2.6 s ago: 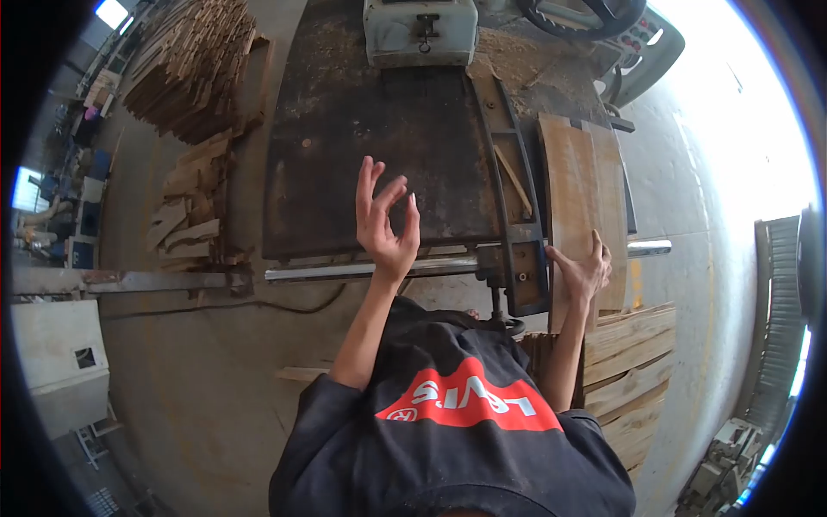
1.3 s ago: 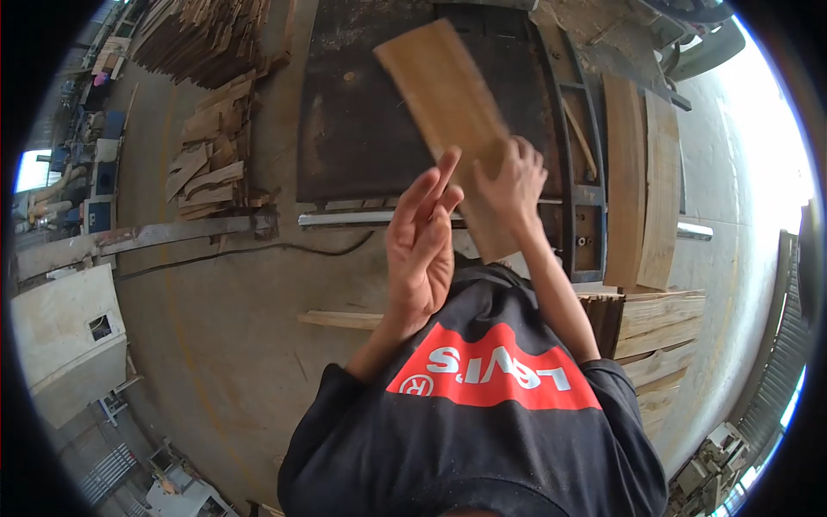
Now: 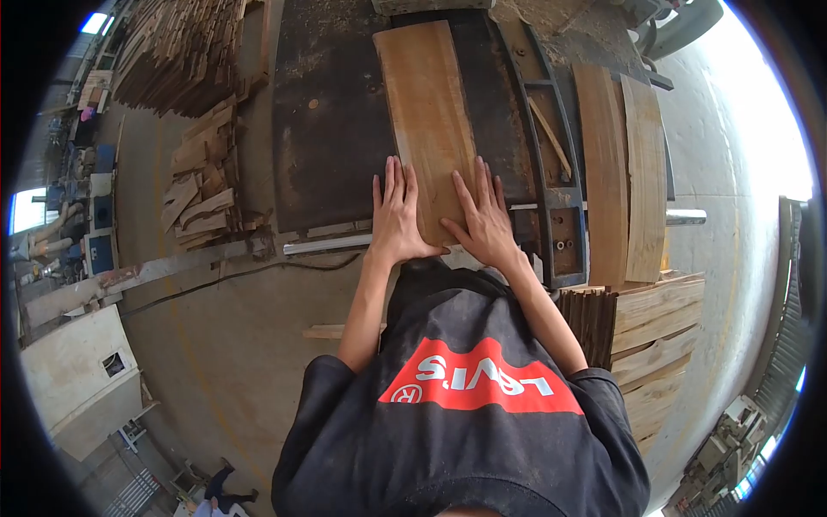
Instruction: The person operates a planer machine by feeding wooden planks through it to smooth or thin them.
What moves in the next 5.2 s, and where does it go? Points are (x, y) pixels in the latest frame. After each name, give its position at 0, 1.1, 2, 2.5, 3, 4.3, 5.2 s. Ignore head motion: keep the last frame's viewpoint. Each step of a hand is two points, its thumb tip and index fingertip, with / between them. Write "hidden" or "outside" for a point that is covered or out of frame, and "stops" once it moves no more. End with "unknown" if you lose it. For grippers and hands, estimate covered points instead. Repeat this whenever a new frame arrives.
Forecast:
wide tan wooden plank: (428, 129) (419, 49) (439, 40) hidden hidden hidden hidden
narrow tan wooden plank: (603, 171) (603, 171) (608, 171) (530, 145) (444, 142) (448, 83) (443, 45)
left hand: (443, 247)/(408, 165) (432, 139)/(392, 62) (433, 113)/(407, 86) (495, 257)/(469, 205) (462, 251)/(440, 200) (459, 175)/(441, 124) (449, 110)/(434, 74)
right hand: (446, 219)/(458, 170) (441, 88)/(437, 67) (591, 200)/(621, 185) (521, 189)/(546, 159) (451, 195)/(466, 163) (470, 128)/(472, 113) (460, 83)/(474, 65)

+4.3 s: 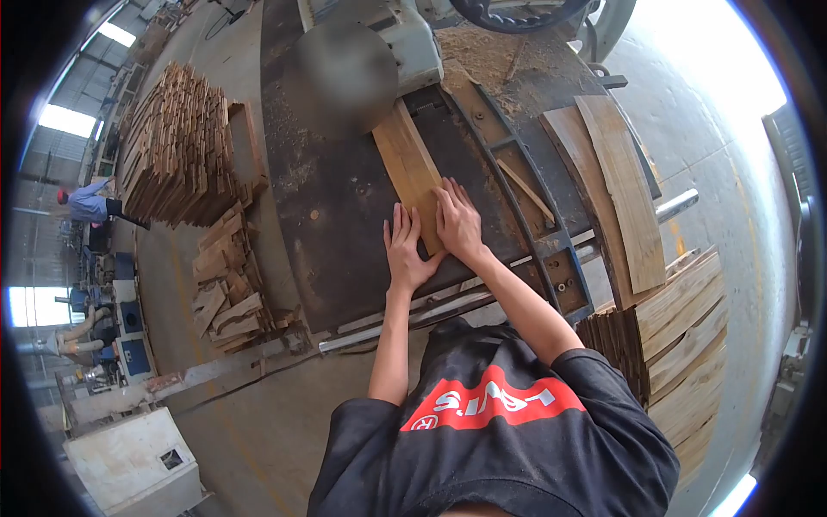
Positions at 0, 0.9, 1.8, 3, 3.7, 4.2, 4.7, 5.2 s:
narrow tan wooden plank: (408, 165) (397, 125) (392, 113) hidden hidden hidden hidden hidden
pale wooden plank: (627, 187) (627, 187) (624, 185) (430, 218) (412, 198) (405, 178) (392, 148) (391, 136)
left hand: (444, 251)/(414, 208) (419, 189)/(395, 158) (415, 181)/(392, 160) (473, 312)/(421, 264) (458, 294)/(411, 247) (448, 268)/(400, 219) (436, 230)/(389, 184) (423, 194)/(371, 159)
right hand: (442, 204)/(439, 188) (422, 160)/(430, 136) (618, 252)/(649, 226) (469, 256)/(472, 253) (446, 255)/(452, 222) (433, 225)/(440, 194) (417, 186)/(425, 159) (434, 159)/(436, 132)

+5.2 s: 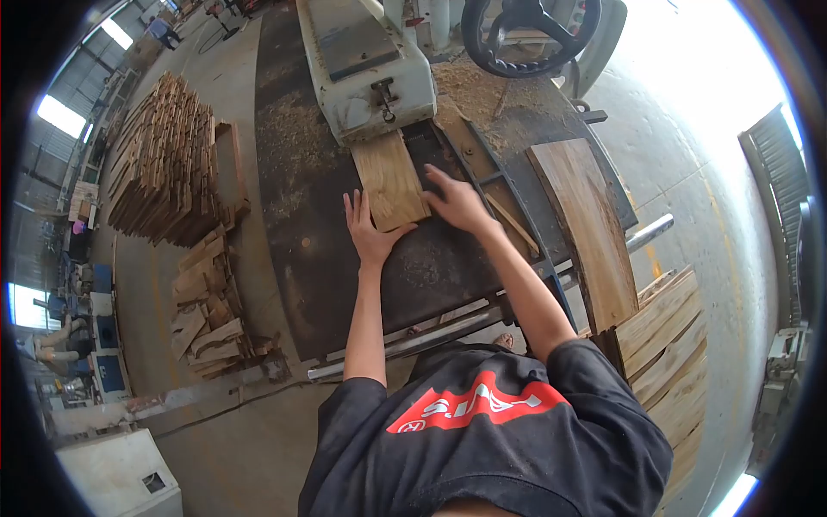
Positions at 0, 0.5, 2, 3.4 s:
wide bark-edged wooden plank: (589, 230) (590, 228) (389, 295) (358, 273)
left hand: (414, 226)/(365, 190) (408, 218)/(369, 193) (275, 332)/(279, 315) (348, 308)/(304, 299)
right hand: (427, 193)/(429, 167) (582, 297)/(625, 249) (425, 348)/(409, 285) (454, 298)/(452, 278)

